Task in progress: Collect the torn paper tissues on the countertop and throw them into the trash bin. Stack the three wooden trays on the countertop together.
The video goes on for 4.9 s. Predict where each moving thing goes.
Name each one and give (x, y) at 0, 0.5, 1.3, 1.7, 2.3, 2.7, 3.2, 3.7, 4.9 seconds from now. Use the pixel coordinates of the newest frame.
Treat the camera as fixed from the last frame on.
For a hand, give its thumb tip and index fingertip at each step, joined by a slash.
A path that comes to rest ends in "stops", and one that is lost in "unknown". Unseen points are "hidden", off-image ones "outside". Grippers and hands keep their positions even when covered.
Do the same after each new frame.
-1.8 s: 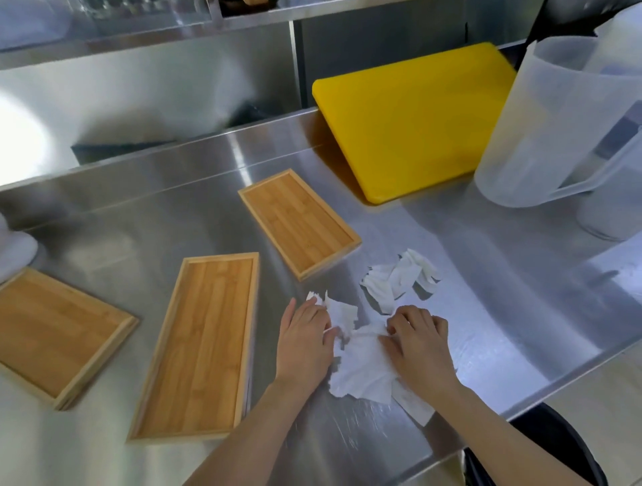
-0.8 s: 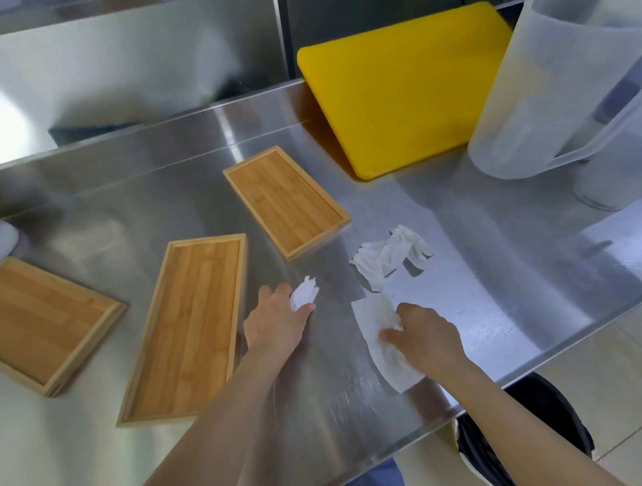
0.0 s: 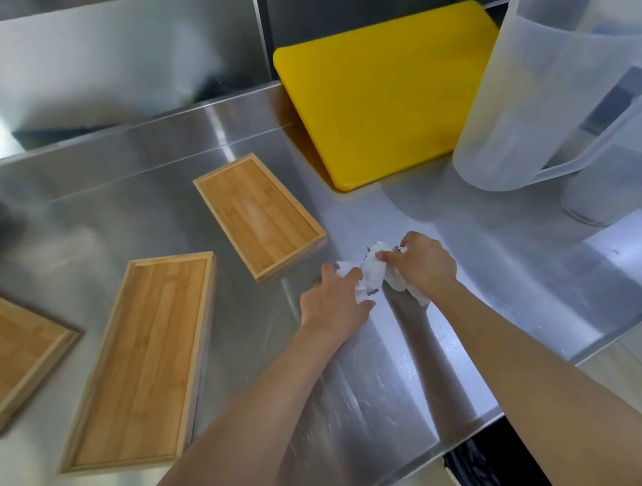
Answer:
small torn white tissue: (350, 276) (355, 270) outside outside (521, 431) (499, 441) (499, 441) (499, 441) hidden
large torn white tissue: (407, 282) (456, 274) outside outside (571, 461) (520, 452) (520, 452) (520, 452) hidden
left hand: (374, 294)/(359, 272) (361, 266)/(358, 266) outside/(613, 455) outside (523, 430)/(516, 418) (508, 452)/(504, 424) outside outside outside/(8, 479)
right hand: (381, 246)/(402, 247) (447, 245)/(454, 238) outside outside (563, 466)/(564, 463) (506, 458)/(525, 431) outside outside outside/(170, 385)

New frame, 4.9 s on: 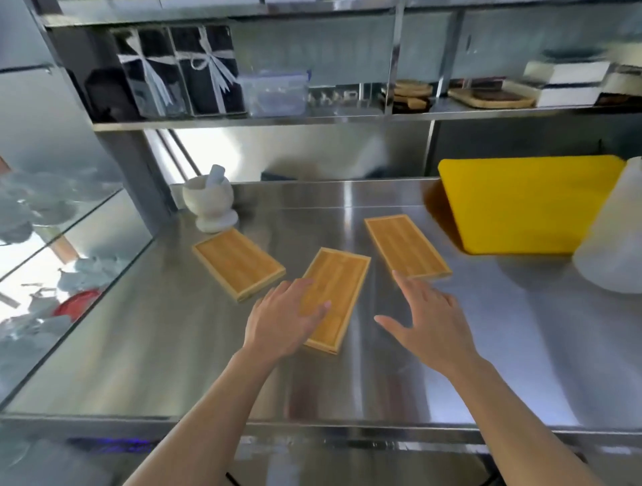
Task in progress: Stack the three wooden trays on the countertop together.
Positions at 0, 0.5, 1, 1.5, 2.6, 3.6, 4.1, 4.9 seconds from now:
rectangular wooden tray: (331, 296) (331, 296) (327, 300) (323, 294) (408, 249) (406, 253) (412, 242) (329, 227)
rectangular wooden tray: (405, 246) (405, 246) (405, 246) (405, 246) (405, 246) (407, 256) (413, 243) (330, 231)
left hand: (330, 299)/(313, 281) (305, 291)/(291, 281) (300, 293)/(292, 287) (294, 294)/(302, 287) (385, 237)/(384, 251) (387, 248)/(386, 253) (397, 233)/(403, 221) (307, 223)/(308, 220)
right hand: (374, 310)/(394, 265) (354, 293)/(366, 300) (334, 297)/(342, 302) (342, 290)/(348, 280) (434, 235)/(431, 239) (428, 244)/(421, 237) (433, 244)/(431, 235) (351, 220)/(349, 212)

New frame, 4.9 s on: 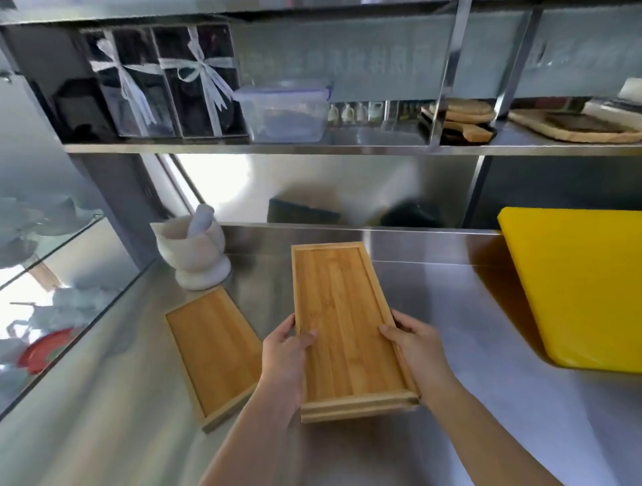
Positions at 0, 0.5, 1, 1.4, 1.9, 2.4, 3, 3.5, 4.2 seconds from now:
rectangular wooden tray: (346, 323) (216, 337) (213, 338) (218, 336) (212, 342) (209, 347) (213, 351) (219, 358) (213, 356)
rectangular wooden tray: (348, 338) (201, 352) (197, 348) (206, 344) (202, 350) (199, 355) (204, 358) (207, 364) (200, 362)
rectangular wooden tray: (216, 353) (216, 353) (216, 353) (216, 353) (216, 353) (216, 353) (204, 370) (205, 376) (198, 375)
left hand: (313, 325)/(314, 314) (180, 350)/(182, 333) (191, 358)/(189, 349) (196, 360)/(193, 368) (198, 352)/(181, 359) (172, 331)/(150, 339) (173, 312)/(173, 304) (160, 328)/(156, 331) (173, 322)/(169, 332)
right hand: (383, 324)/(378, 306) (236, 332)/(257, 310) (231, 324)/(232, 311) (243, 335)/(249, 319) (234, 341)/(235, 324) (224, 350)/(239, 334) (258, 397)/(257, 360) (298, 365)/(280, 355) (253, 359)/(257, 361)

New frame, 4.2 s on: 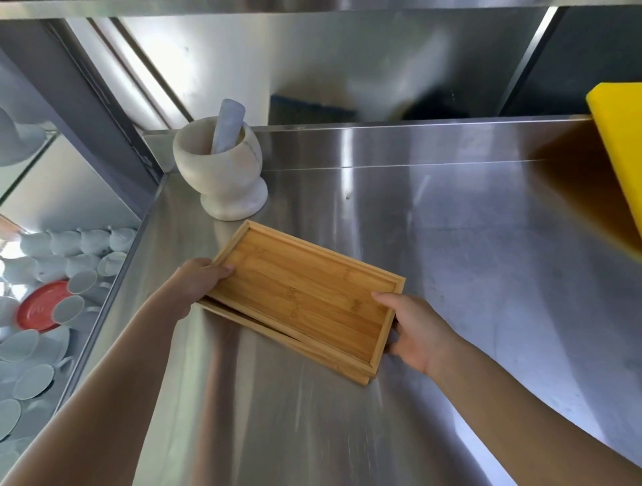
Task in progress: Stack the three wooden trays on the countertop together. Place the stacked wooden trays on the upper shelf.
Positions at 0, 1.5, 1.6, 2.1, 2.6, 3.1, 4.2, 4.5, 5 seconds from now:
rectangular wooden tray: (303, 295) (319, 291) (317, 292) (336, 267) (391, 231) (465, 145) outside outside outside
rectangular wooden tray: (300, 306) (320, 304) (317, 305) (337, 281) (391, 246) (464, 164) (481, 10) outside outside
rectangular wooden tray: (295, 318) (319, 324) (318, 326) (341, 308) (418, 275) (514, 158) outside outside outside
left hand: (236, 263)/(230, 274) (313, 322)/(289, 320) (309, 315)/(282, 320) (324, 284)/(292, 293) (363, 253)/(323, 203) (428, 158)/(404, 116) outside outside outside
right hand: (367, 294)/(362, 294) (352, 308)/(355, 303) (351, 309)/(353, 303) (375, 281)/(373, 276) (437, 251)/(431, 211) (515, 176)/(507, 144) outside outside outside

